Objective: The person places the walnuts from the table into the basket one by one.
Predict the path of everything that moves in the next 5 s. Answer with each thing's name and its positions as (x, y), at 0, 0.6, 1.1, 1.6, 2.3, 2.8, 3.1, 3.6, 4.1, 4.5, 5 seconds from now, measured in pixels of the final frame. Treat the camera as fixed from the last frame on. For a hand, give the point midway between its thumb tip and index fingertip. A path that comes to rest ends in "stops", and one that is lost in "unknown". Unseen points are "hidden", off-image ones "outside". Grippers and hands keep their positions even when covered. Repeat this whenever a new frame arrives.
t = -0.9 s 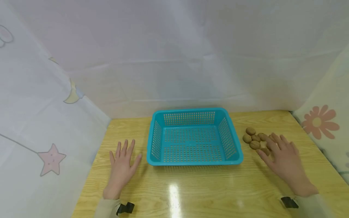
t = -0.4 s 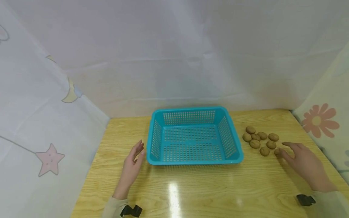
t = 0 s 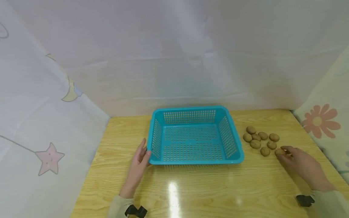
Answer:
brown walnut: (280, 153) (278, 150) (265, 141) (241, 130) (204, 120) (187, 119) (182, 123) (182, 129) stops
right hand: (284, 154) (282, 151) (269, 143) (245, 132) (207, 121) (189, 121) (183, 124) (183, 129) (186, 126) (192, 124) (209, 123)

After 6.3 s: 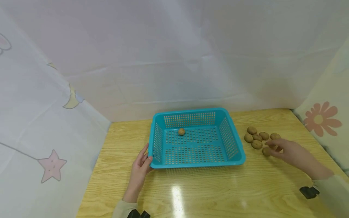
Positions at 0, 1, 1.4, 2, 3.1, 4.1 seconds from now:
brown walnut: (267, 151) (266, 153) (262, 144) (243, 131) (194, 124) (188, 131)
right hand: (270, 150) (271, 154) (268, 147) (247, 133) (198, 126) (190, 133)

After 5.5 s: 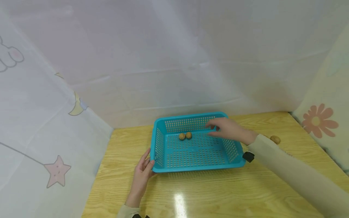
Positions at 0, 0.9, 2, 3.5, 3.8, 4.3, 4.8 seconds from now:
brown walnut: (273, 147) (273, 147) (273, 147) (267, 142) (259, 137) (242, 127) (222, 122)
right hand: (211, 132) (255, 133) (278, 146) (271, 143) (265, 140) (245, 128) (224, 124)

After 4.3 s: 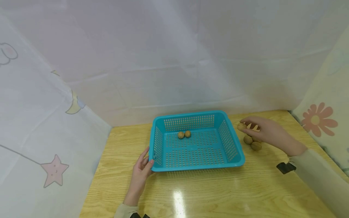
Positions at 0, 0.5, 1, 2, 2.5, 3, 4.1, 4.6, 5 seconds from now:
brown walnut: (242, 127) (221, 121) (203, 120) (194, 133) stops
right hand: (245, 128) (223, 123) (205, 122) (196, 133) (200, 127) (213, 124) (265, 130) (276, 135) (279, 138)

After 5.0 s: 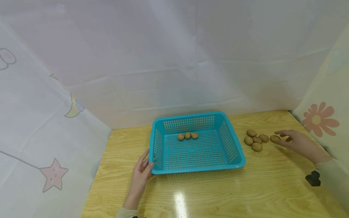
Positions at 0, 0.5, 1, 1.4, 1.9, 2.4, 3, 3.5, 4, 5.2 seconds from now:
brown walnut: (275, 139) (275, 139) (275, 139) (270, 135) (248, 128) (220, 122) (194, 129) (190, 139) stops
right hand: (280, 138) (280, 139) (278, 138) (274, 135) (252, 129) (223, 124) (197, 131) (191, 141) (192, 139) (227, 128)

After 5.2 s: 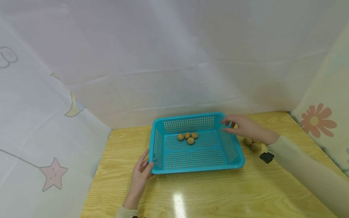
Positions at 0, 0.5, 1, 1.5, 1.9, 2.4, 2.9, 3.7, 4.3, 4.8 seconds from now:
brown walnut: (263, 138) (263, 138) (263, 138) (263, 139) (262, 138) (263, 135) (258, 131) (237, 125) (210, 124) (197, 129)
right hand: (227, 128) (251, 132) (266, 135) (267, 138) (266, 138) (266, 136) (262, 133) (240, 127) (214, 126) (200, 130)

